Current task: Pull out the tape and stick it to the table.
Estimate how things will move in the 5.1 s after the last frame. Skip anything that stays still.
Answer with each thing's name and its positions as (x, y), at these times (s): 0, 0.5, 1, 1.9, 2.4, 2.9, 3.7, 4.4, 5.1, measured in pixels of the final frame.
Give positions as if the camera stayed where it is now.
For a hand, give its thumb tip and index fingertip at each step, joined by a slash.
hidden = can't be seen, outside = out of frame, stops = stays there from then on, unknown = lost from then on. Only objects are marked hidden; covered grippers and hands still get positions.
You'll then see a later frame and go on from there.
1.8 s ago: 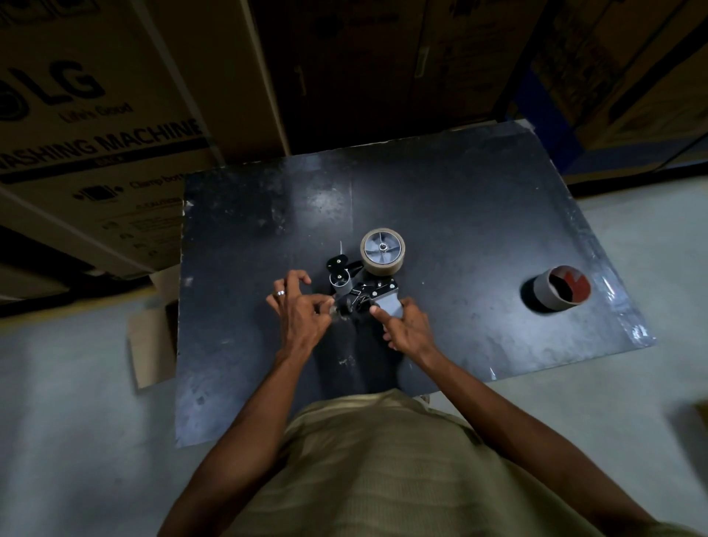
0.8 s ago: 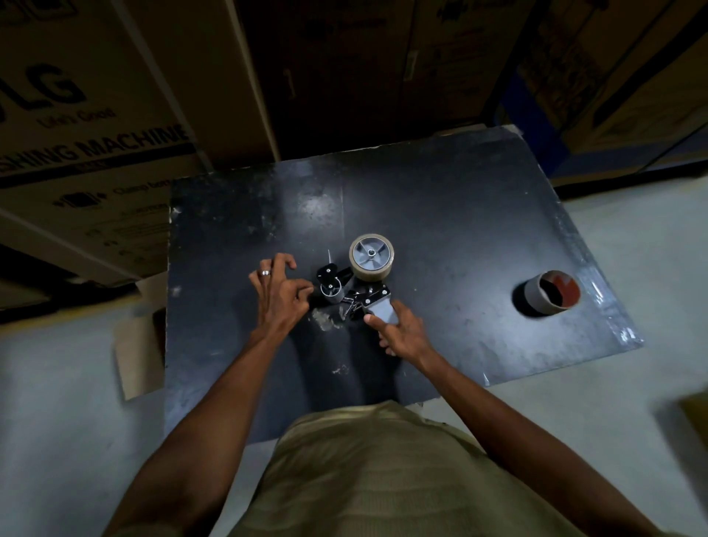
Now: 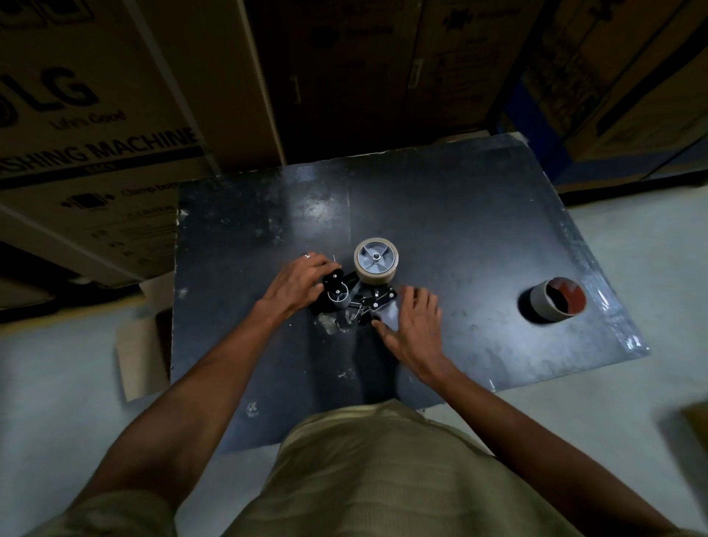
tape dispenser gun with tan tape roll: (364, 286) (364, 284) (365, 283) (368, 292) (385, 255) (368, 239) (372, 248) (373, 263) (384, 280)
left hand: (315, 292)/(334, 269) (312, 292)/(334, 271) (316, 297)/(334, 275) (292, 301)/(305, 260) (304, 322)/(297, 283) (307, 333)/(298, 296) (311, 337)/(306, 305) (313, 333)/(312, 305) (327, 308)/(322, 272)
right hand: (375, 322)/(400, 298) (361, 314)/(357, 307) (355, 309)/(359, 302) (371, 325)/(370, 326) (376, 289)/(378, 291) (366, 279)/(374, 289) (367, 292)/(377, 305) (365, 306)/(379, 321) (373, 329)/(379, 345)

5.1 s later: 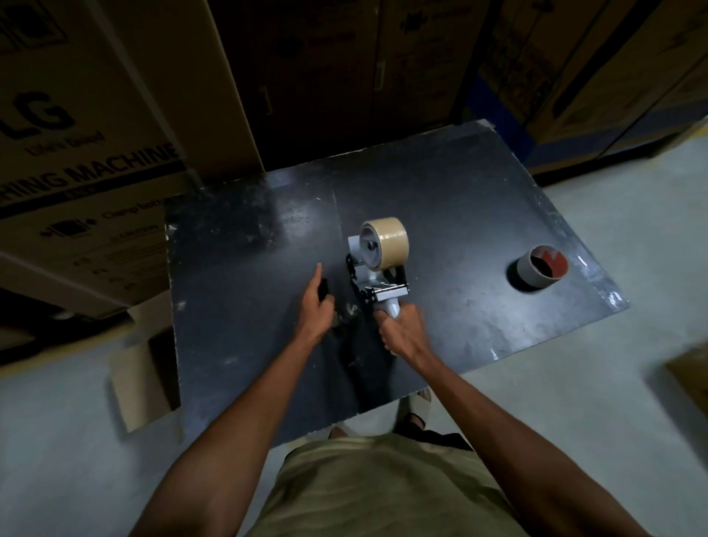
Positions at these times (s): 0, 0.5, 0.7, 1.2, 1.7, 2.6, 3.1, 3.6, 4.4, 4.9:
tape dispenser gun with tan tape roll: (381, 266) (393, 242) (397, 231) (388, 235) (380, 251) (370, 264) (372, 271) (386, 300) (385, 297) (386, 294)
left hand: (327, 301)/(318, 267) (359, 272)/(350, 241) (355, 267)/(353, 252) (346, 251)/(345, 247) (341, 267)/(343, 254) (339, 274)/(342, 260) (340, 275)/(341, 262) (354, 282)/(356, 246) (349, 263)/(348, 234) (349, 292)/(351, 272)
right hand: (376, 314)/(383, 329) (382, 290)/(383, 299) (386, 280)/(388, 288) (383, 278)/(385, 290) (376, 288)/(381, 300) (371, 306)/(381, 310) (375, 313)/(383, 320) (388, 342)/(392, 347) stops

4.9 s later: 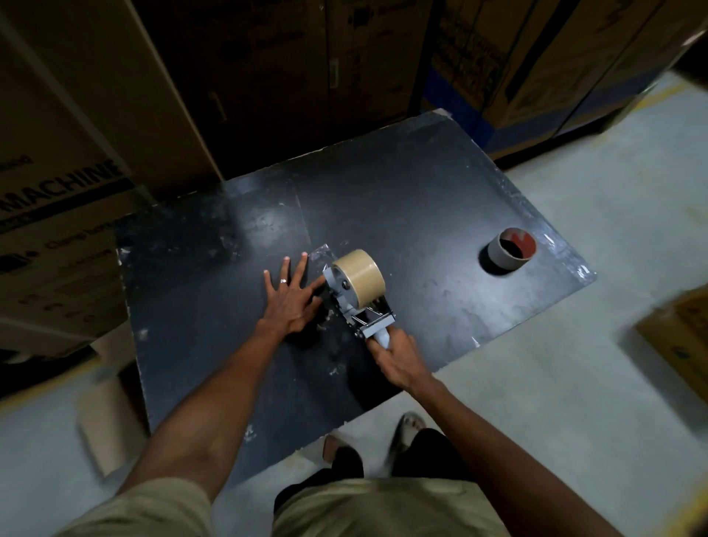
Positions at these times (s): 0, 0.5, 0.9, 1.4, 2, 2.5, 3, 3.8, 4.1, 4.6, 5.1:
tape dispenser gun with tan tape roll: (360, 295) (364, 308) (387, 343) (388, 341) (406, 373) (407, 374) (428, 405) (432, 416) (432, 419) (431, 418) (426, 414)
left hand: (322, 296)/(323, 276) (327, 293)/(328, 274) (340, 318)/(345, 297) (349, 341)/(350, 332) (356, 354)/(350, 324) (372, 373)/(370, 359) (368, 372)/(373, 344) stops
right hand: (367, 339)/(373, 342) (377, 356)/(384, 362) (395, 390)/(405, 395) (394, 384)/(399, 398) (413, 422)/(425, 435) (416, 426)/(429, 439) (440, 464)/(449, 475) (449, 474)/(460, 493) (450, 475)/(460, 489) (449, 479)/(459, 494) (444, 474)/(450, 485)

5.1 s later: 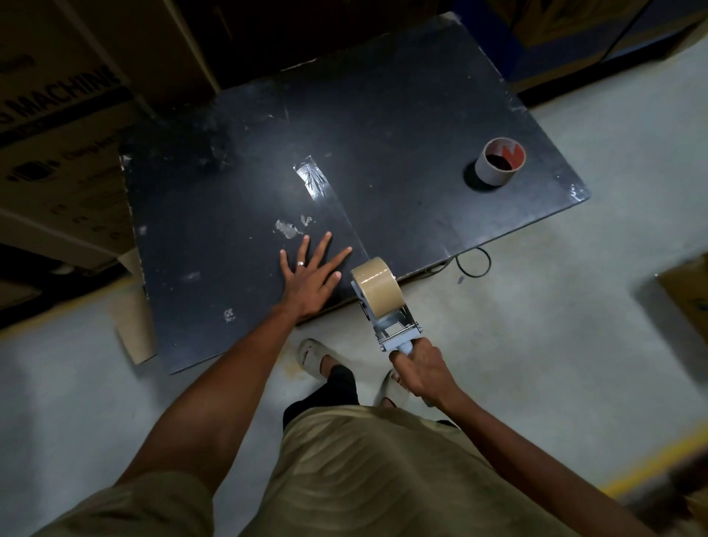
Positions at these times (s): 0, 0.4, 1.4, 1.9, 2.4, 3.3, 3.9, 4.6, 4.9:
tape dispenser gun with tan tape roll: (384, 306) (383, 308) (402, 326) (399, 308) (389, 260) (371, 202) (360, 197) (344, 197) (336, 194)
left hand: (338, 271)/(346, 247) (338, 271)/(345, 247) (338, 271)/(345, 247) (338, 272)/(343, 246) (316, 259)/(320, 224) (325, 232)/(316, 204) (313, 236)/(308, 221) (306, 231)/(299, 221) (299, 230)/(300, 213)
right hand: (393, 355)/(398, 365) (391, 357)/(396, 364) (408, 368)/(410, 382) (404, 360)/(404, 370) (379, 310)/(389, 314) (359, 245)/(367, 248) (347, 240)/(355, 242) (331, 237)/(338, 239) (322, 236)/(330, 238)

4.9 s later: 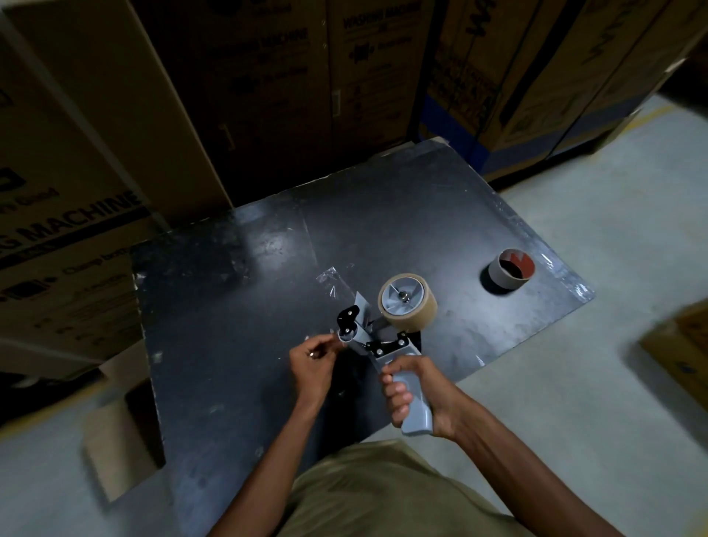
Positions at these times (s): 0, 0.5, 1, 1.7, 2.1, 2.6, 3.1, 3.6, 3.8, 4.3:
tape dispenser gun with tan tape roll: (392, 331) (381, 324) (373, 309) hidden hidden hidden (374, 231) (363, 215) (357, 210) (354, 210)
left hand: (335, 352)/(338, 336) (343, 342)/(346, 343) (327, 317)/(338, 317) (326, 283)/(332, 278) (319, 269)/(325, 263) (323, 239)/(321, 228) (294, 252)/(295, 249) (302, 272)/(306, 267) stops
right hand: (381, 376)/(393, 380) (364, 368)/(374, 371) (358, 339)/(368, 342) unknown

